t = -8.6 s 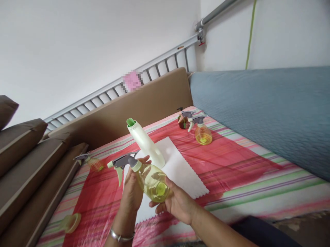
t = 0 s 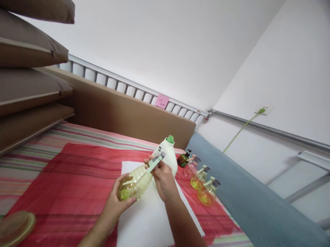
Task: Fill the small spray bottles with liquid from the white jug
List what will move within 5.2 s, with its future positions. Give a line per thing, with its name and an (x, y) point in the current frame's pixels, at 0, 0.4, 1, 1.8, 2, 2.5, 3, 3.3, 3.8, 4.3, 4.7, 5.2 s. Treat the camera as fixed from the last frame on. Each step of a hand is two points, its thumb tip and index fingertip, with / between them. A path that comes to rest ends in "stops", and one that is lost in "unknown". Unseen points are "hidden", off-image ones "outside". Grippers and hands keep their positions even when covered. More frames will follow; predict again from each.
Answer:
ribbed yellow spray bottle: (135, 184) (133, 182) (136, 188) (132, 194) (133, 194) (136, 197) (137, 199) (136, 199) (137, 200) stops
gray and green trigger spray head: (159, 158) (159, 156) (157, 157) (141, 172) (140, 174) (166, 154) (126, 183) stops
white jug with green spout: (167, 156) (167, 156) (167, 156) (167, 156) (167, 156) (167, 156) (167, 156) (167, 156) (164, 164) (199, 204) (201, 219) (201, 214)
left hand: (135, 196)/(128, 176) (133, 193)/(126, 174) (136, 202)/(132, 176) (139, 201)/(133, 181) (138, 201)/(134, 182) (138, 206)/(139, 186) (141, 206)/(142, 189) (141, 205)/(140, 188) (141, 203)/(140, 187) (141, 204)/(140, 189) stops
right hand: (152, 164)/(151, 157) (149, 165)/(150, 158) (146, 167)/(144, 162) (138, 183)/(140, 172) (133, 187)/(136, 176) (158, 164)/(156, 162) (133, 183)/(134, 186) (164, 177)/(167, 171) (170, 168)/(171, 167) (204, 185)/(202, 188) (203, 205)/(202, 205) (200, 203)/(201, 201)

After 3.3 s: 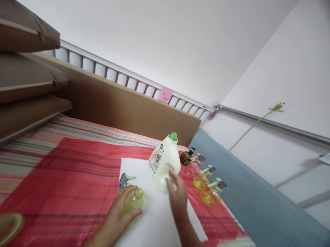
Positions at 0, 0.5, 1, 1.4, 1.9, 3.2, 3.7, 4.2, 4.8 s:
white jug with green spout: (164, 163) (166, 163) (205, 213) (209, 236) (210, 231) (212, 219) (212, 217) stops
right hand: (166, 178)/(169, 171) (172, 168)/(173, 166) (212, 190)/(209, 192) (211, 216)/(210, 214) (208, 214)/(208, 210) (209, 209)/(213, 200) (208, 203)/(217, 192) (207, 204)/(211, 195) (205, 203)/(212, 196)

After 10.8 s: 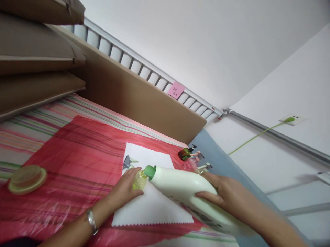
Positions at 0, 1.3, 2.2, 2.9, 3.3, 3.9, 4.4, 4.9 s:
ribbed yellow spray bottle: (140, 181) (120, 156) (129, 167) (136, 176) stops
gray and green trigger spray head: (128, 162) (128, 162) (184, 135) (171, 141) (156, 154) (144, 159) (147, 162) (147, 162)
white jug with green spout: (200, 197) (164, 146) stops
left hand: (141, 191)/(142, 169) (126, 162)/(122, 147) unknown
right hand: (201, 189)/(201, 185) (142, 168)/(142, 164) (177, 145)/(179, 139) (166, 152)/(169, 144) (149, 161)/(152, 154) (141, 169)/(142, 161) (142, 170)/(144, 162) (143, 170)/(145, 161)

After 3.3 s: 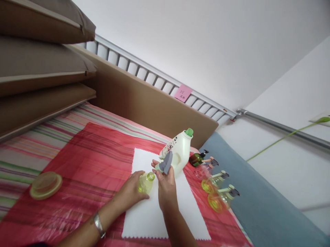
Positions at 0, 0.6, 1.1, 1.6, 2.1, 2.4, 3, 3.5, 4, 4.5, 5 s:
gray and green trigger spray head: (166, 163) (153, 168) (156, 170) (156, 171) (157, 171) (159, 171) (156, 172) (151, 175) (157, 185) (154, 186) (153, 188)
right hand: (159, 169)/(161, 161) (150, 177)/(151, 168) (151, 178)/(154, 169) (152, 179)/(154, 168) (152, 177)/(153, 168) (151, 178)/(153, 168) (168, 188)/(165, 177) (155, 176)/(139, 163) (152, 179)/(141, 160) (150, 185)/(141, 164) (153, 183)/(142, 174)

